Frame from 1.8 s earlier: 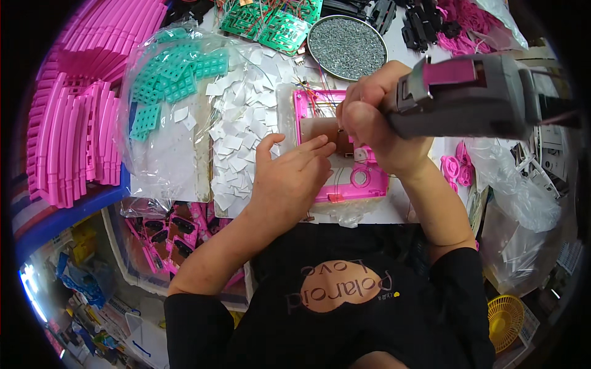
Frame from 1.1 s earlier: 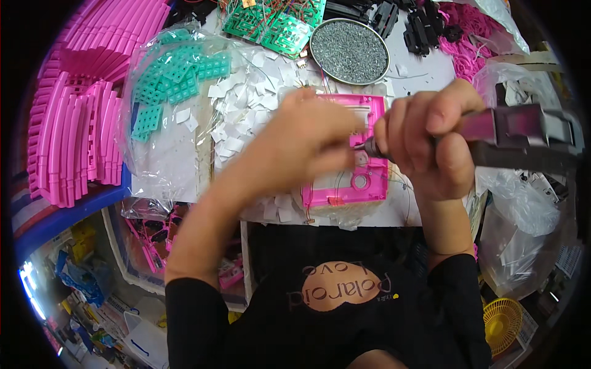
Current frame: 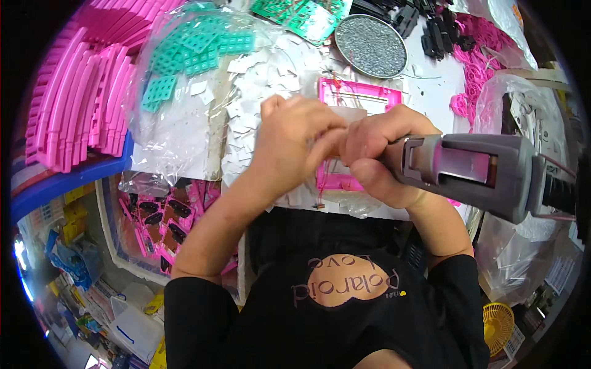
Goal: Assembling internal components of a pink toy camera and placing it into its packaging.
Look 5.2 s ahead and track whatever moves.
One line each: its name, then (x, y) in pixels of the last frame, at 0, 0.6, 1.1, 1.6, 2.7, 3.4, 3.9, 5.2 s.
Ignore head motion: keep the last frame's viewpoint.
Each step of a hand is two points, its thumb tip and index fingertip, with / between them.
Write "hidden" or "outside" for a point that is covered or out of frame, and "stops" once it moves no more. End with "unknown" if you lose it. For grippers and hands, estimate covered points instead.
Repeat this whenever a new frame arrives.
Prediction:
grey electric screwdriver: (462, 169) (454, 156) (497, 180) (461, 94) (495, 58) stops
small orange circuit board with wires: (345, 186) hidden hidden hidden hidden (337, 149) hidden (347, 154)
left hand: (337, 133)/(335, 128) (329, 167)/(330, 162) (339, 164)/(339, 159) (333, 176)/(332, 153) (341, 184)/(345, 179) (331, 151)/(329, 143) (336, 159)/(333, 152) (342, 164)/(343, 158)
right hand: (337, 160)/(362, 148) (336, 161)/(359, 150) (433, 197)/(428, 146) (377, 95)/(383, 84) (491, 95)/(518, 60) (356, 147)/(355, 140) (354, 157)/(352, 146) (357, 163)/(359, 158)

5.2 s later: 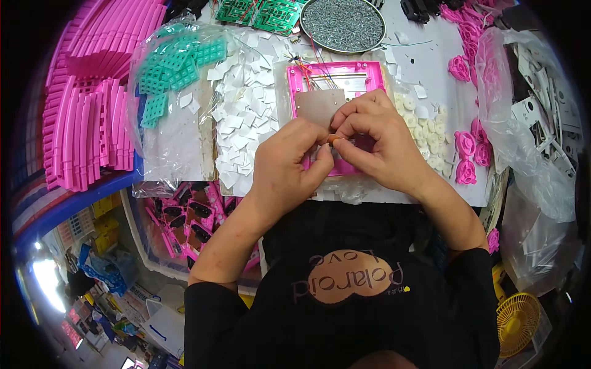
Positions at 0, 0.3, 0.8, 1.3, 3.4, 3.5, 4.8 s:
small orange circuit board with wires: (332, 138) (328, 143) (330, 139) (327, 139) (320, 143) stops
tiny brown switch board with red wires: (311, 195) (311, 195) (311, 195) (311, 195) hidden hidden (358, 178)
left hand: (326, 149)/(325, 142) (324, 151)/(325, 142) (319, 152)/(318, 146) (321, 151)/(323, 144) (303, 174)/(292, 162) (304, 175)/(294, 164) (335, 176)/(338, 173)
right hand: (341, 146)/(344, 140) (339, 149)/(343, 142) (342, 144)/(343, 132) (338, 148)/(338, 138) (347, 169)/(329, 138) (349, 170)/(330, 139) (370, 184)/(368, 168)

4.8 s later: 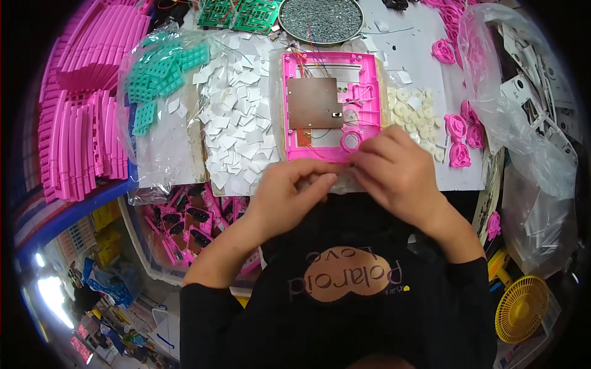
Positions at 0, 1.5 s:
tiny brown switch board with red wires: (347, 167) (371, 159)
left hand: (324, 168)/(328, 165) (345, 179)/(363, 160)
right hand: (360, 174)/(357, 157) (383, 183)/(375, 161)

